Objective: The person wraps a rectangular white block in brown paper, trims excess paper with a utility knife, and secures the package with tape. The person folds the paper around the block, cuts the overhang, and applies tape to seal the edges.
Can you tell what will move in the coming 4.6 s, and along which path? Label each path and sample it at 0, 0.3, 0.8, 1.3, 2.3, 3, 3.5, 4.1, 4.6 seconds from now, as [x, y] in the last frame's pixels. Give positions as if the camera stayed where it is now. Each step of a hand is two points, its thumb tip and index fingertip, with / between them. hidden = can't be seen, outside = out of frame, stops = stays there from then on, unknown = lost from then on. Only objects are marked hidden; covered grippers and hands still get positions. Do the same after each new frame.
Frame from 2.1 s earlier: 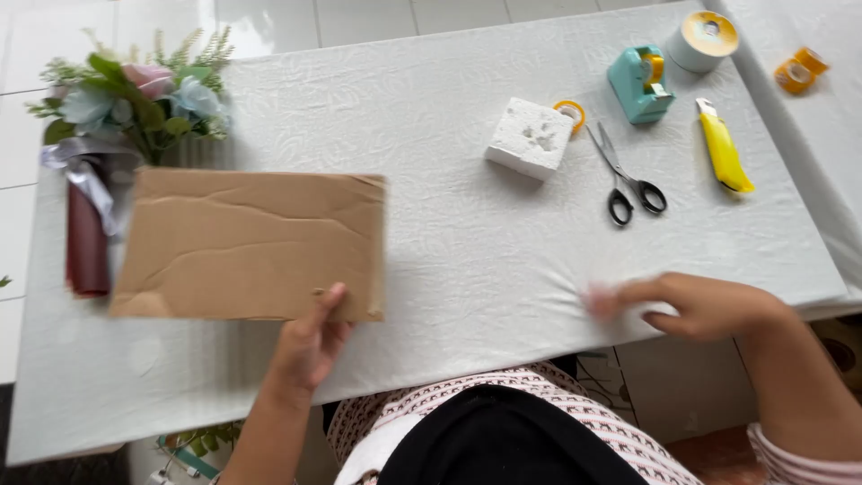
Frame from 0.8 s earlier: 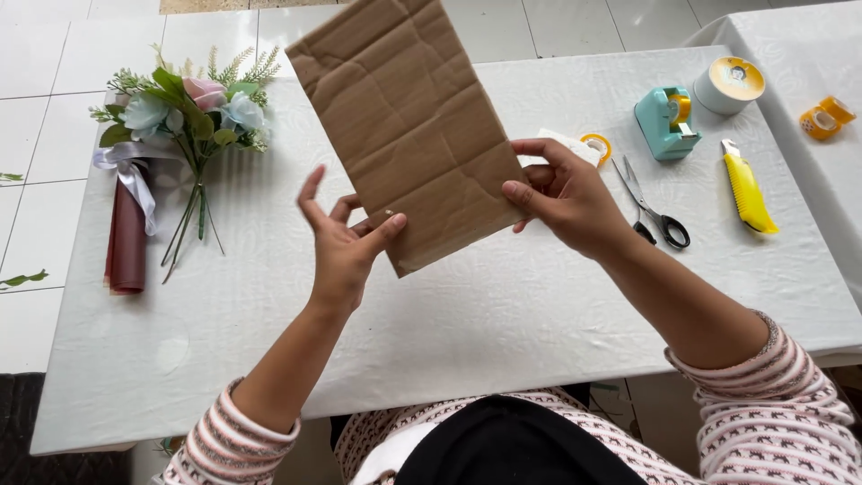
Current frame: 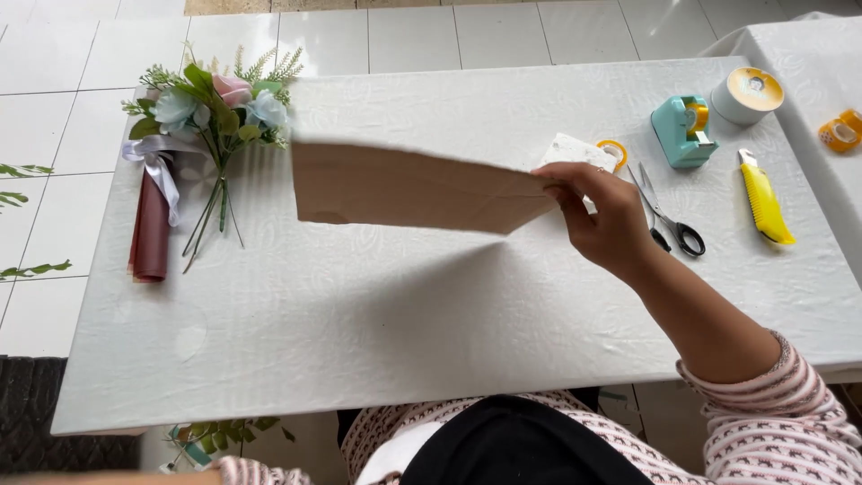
brown cardboard sheet: [418, 189] [420, 181] [371, 119] [436, 111] [454, 137] [464, 141] [488, 211] [482, 220] [476, 198]
white foam block: [572, 154] [572, 154] [569, 163] [545, 169] [631, 241] [476, 201] [492, 205] [509, 165] [566, 150]
right hand: [554, 183]/[539, 167] [570, 157]/[565, 145] [571, 205]/[577, 132] [582, 187]/[554, 151] [626, 180]/[585, 240] [529, 179]/[494, 196] [522, 187]/[508, 180] [547, 169]/[515, 183] [573, 163]/[532, 174]

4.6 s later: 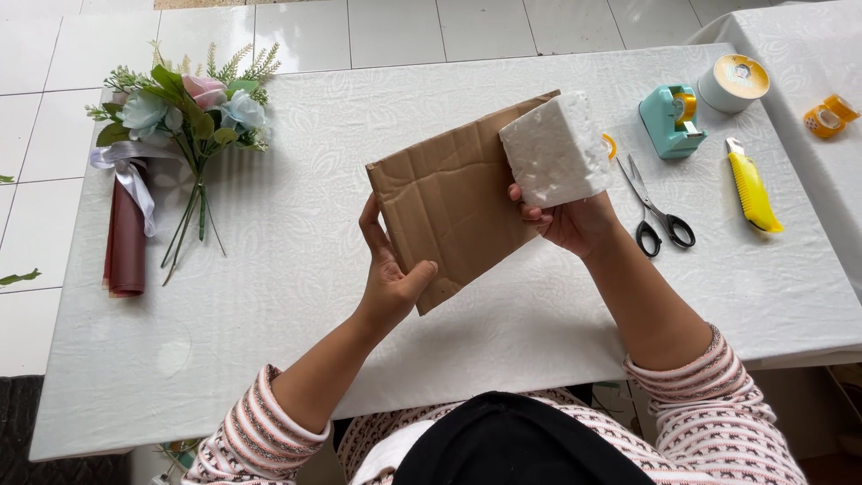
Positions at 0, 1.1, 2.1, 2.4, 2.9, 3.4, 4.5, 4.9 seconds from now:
brown cardboard sheet: [465, 199] [473, 189] [505, 225] [498, 233] [494, 253] [496, 257] [532, 223] [513, 202]
white foam block: [555, 150] [538, 165] [532, 223] [521, 192] [518, 174] [504, 171] [511, 154] [498, 135]
left hand: [433, 266]/[378, 184] [417, 263]/[394, 192] [496, 274]/[492, 262] [480, 193]/[493, 158] [469, 175]/[519, 156] [448, 175]/[540, 169] [525, 233]/[498, 179] [515, 206]/[479, 148]
right hand: [561, 160]/[520, 171] [574, 180]/[564, 142] [558, 203]/[559, 181] [561, 196]/[552, 169] [517, 227]/[542, 170] [539, 211]/[526, 177] [515, 224]/[540, 188] [561, 188]/[566, 161]

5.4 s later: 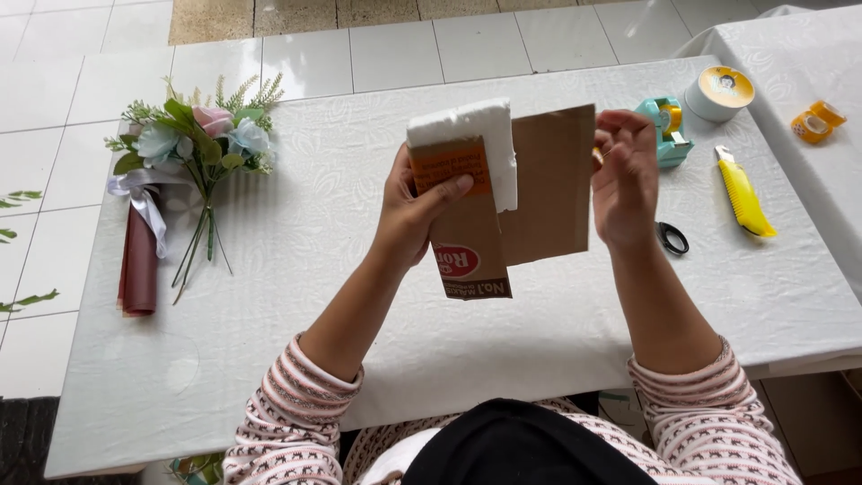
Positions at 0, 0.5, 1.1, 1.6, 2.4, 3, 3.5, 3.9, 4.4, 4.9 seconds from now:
brown cardboard sheet: [492, 209] [505, 221] [488, 235] [495, 242] [502, 259] [489, 226] [469, 206] [457, 212] [400, 154] [428, 150]
white foam block: [467, 137] [500, 174] [489, 173] [484, 165] [526, 194] [495, 149] [453, 126] [448, 125] [322, 101] [358, 105]
left hand: [473, 181]/[449, 141] [515, 228]/[478, 157] [499, 227]/[482, 173] [487, 193]/[484, 177] [528, 244]/[504, 192] [523, 204]/[459, 157] [496, 165]/[447, 141] [490, 175]/[439, 149] [376, 109]/[352, 114] [425, 107]/[365, 117]
right hand: [621, 144]/[616, 112] [548, 192]/[524, 161] [528, 209]/[521, 161] [628, 128]/[579, 116] [595, 178]/[544, 195] [568, 127]/[538, 138] [469, 214]/[477, 194] [456, 232]/[459, 187] [519, 174]/[507, 176] [482, 163]/[472, 159]

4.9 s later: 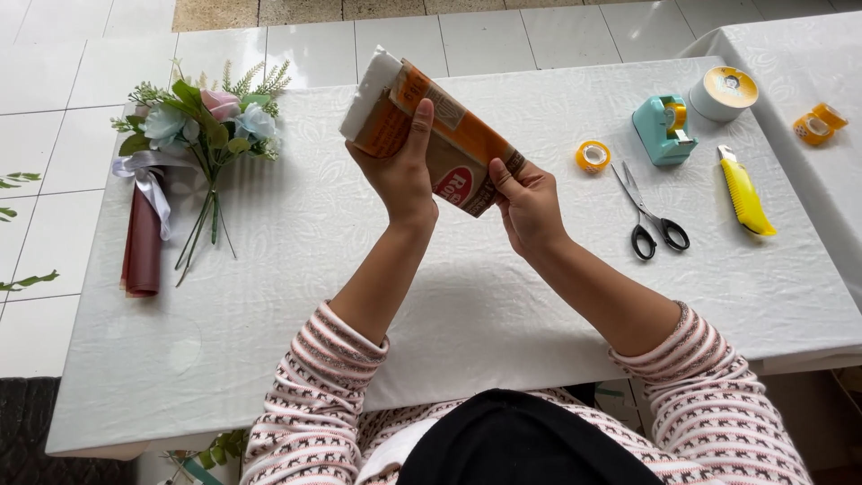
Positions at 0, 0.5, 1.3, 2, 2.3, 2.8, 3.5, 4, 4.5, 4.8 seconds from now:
brown cardboard sheet: [438, 141] [459, 190] [464, 198] [464, 207] [475, 216] [481, 208] [421, 225] [423, 245] [448, 235] [445, 220]
white foam block: [370, 94] [435, 109] [462, 123] [489, 150] [499, 165] [506, 174] [472, 154] [496, 229] [514, 223] [514, 220]
left hand: [438, 98]/[377, 106] [484, 155]/[422, 126] [457, 148]/[440, 141] [503, 202]/[452, 145] [516, 222]/[479, 168] [513, 227]/[481, 175] [482, 204]/[447, 166] [477, 259]/[463, 219] [498, 240]/[489, 192] [496, 224]/[491, 185]
right hand: [490, 156]/[481, 152] [481, 184]/[489, 131] [474, 197]/[513, 132] [531, 168]/[538, 94] [477, 188]/[486, 144] [487, 190]/[501, 152] [513, 153]/[490, 148] [511, 251]/[500, 167] [507, 265]/[504, 187] [588, 200]/[595, 152]

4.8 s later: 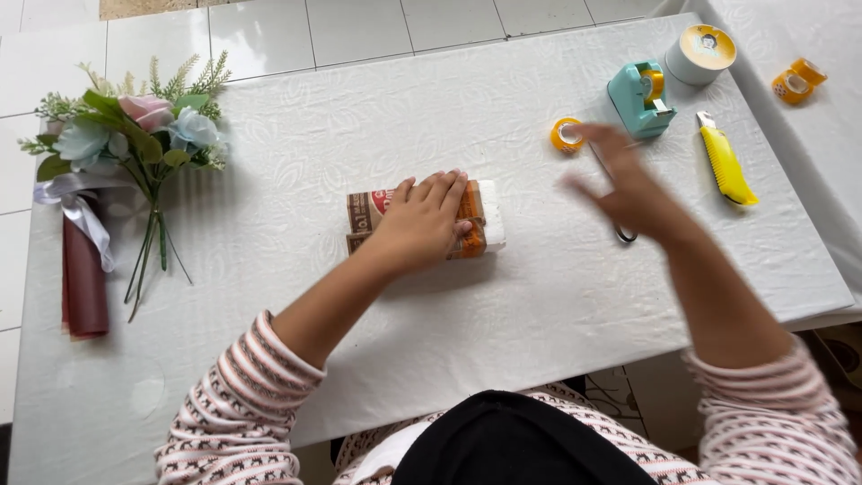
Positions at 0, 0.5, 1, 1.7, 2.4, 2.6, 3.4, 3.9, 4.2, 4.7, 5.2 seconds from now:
brown cardboard sheet: [416, 221] [415, 222] [418, 226] [404, 168] [414, 235] [414, 231] [416, 228] stops
white foam block: [490, 216] [489, 210] [491, 213] [486, 148] [476, 199] [476, 196] [483, 202] stops
yellow utility knife: [725, 162] [717, 150] [633, 197] [565, 210] [546, 225] [544, 246] [528, 249] stops
left hand: [471, 222]/[462, 178] [463, 211]/[464, 175] [488, 249]/[463, 177] [453, 179]/[468, 119] [485, 241]/[437, 177] [472, 217]/[437, 176] [474, 221]/[451, 177] stops
right hand: [567, 188]/[570, 134] [706, 171]/[740, 151] [642, 218]/[626, 192] [562, 225]/[561, 207] [544, 242]/[553, 229] [534, 262]/[549, 250] [526, 271]/[528, 248] stops

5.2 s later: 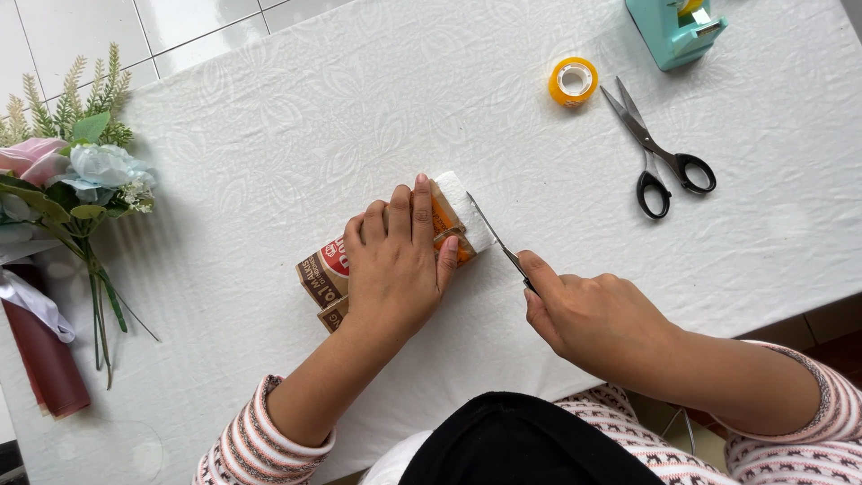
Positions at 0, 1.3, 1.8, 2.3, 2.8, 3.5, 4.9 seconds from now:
right hand: [528, 293]/[521, 255] [533, 299]/[523, 258] [536, 303]/[524, 266] [538, 307]/[525, 272] [535, 308]/[524, 272] [524, 301]/[517, 266] [532, 304]/[525, 264]

